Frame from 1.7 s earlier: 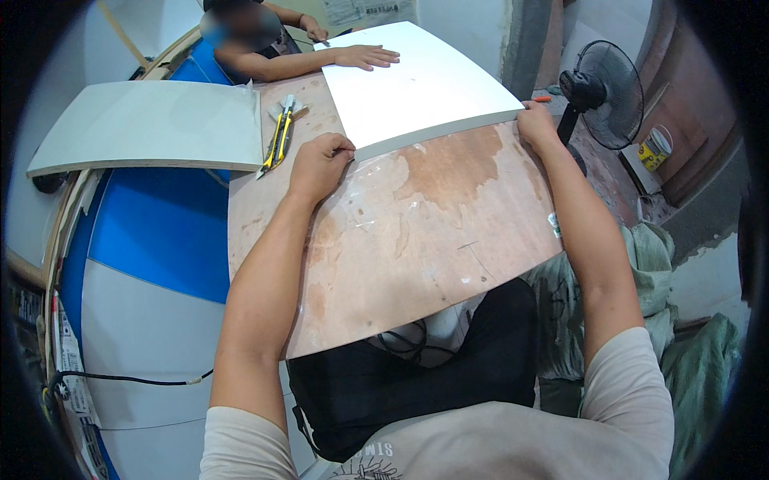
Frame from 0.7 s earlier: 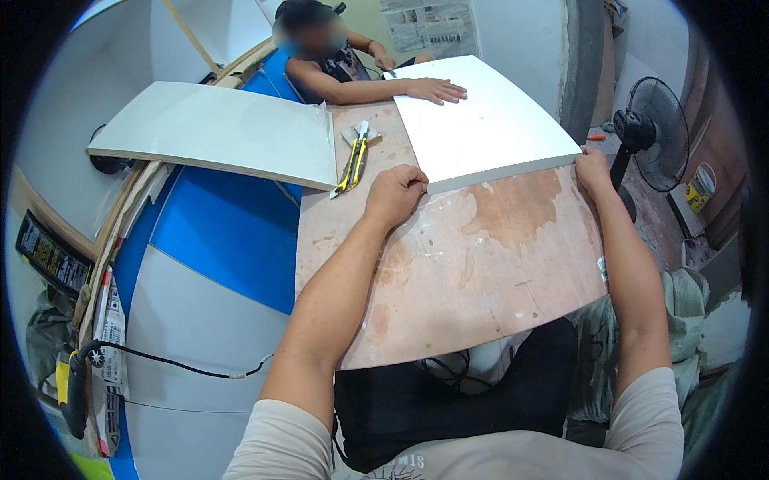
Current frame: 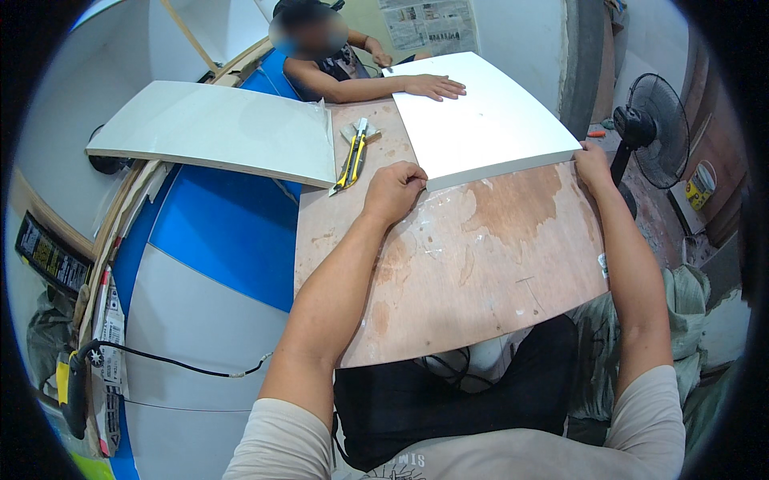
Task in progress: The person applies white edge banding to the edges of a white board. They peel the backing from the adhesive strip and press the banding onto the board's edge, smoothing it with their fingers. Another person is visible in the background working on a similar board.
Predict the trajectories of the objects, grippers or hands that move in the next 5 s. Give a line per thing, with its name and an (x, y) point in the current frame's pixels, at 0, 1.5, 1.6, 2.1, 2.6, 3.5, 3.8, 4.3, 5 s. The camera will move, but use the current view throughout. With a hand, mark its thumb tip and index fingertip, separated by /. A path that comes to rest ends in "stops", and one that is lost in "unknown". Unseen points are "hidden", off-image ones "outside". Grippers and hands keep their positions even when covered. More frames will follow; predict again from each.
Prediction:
right hand: (577, 151)/(576, 146) (578, 151)/(574, 145) (578, 152)/(574, 146) (580, 151)/(577, 148) (586, 144)/(583, 144) (579, 150)/(578, 151) (578, 154)/(581, 155) (581, 155)/(584, 156) (593, 148)/(590, 140)

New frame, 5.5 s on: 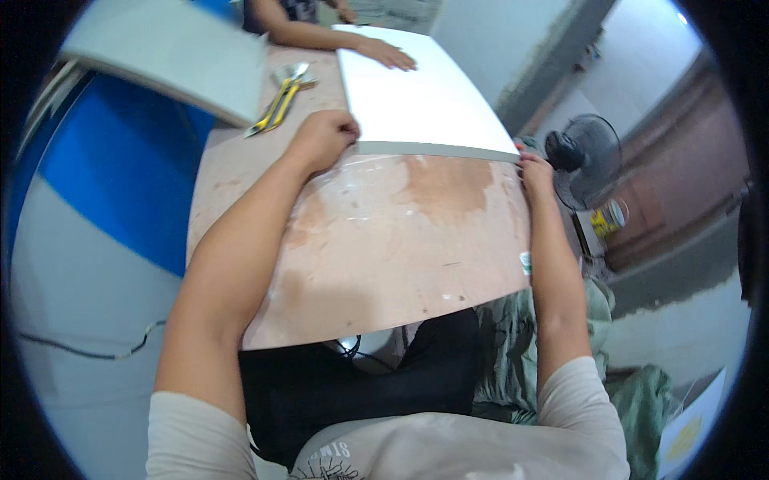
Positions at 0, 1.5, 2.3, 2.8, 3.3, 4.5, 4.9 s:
right hand: (521, 160)/(516, 153) (514, 158)/(510, 154) (503, 159)/(502, 158) (500, 158)/(500, 160) (504, 162)/(500, 157) (512, 154)/(510, 147) (515, 153)/(511, 147)

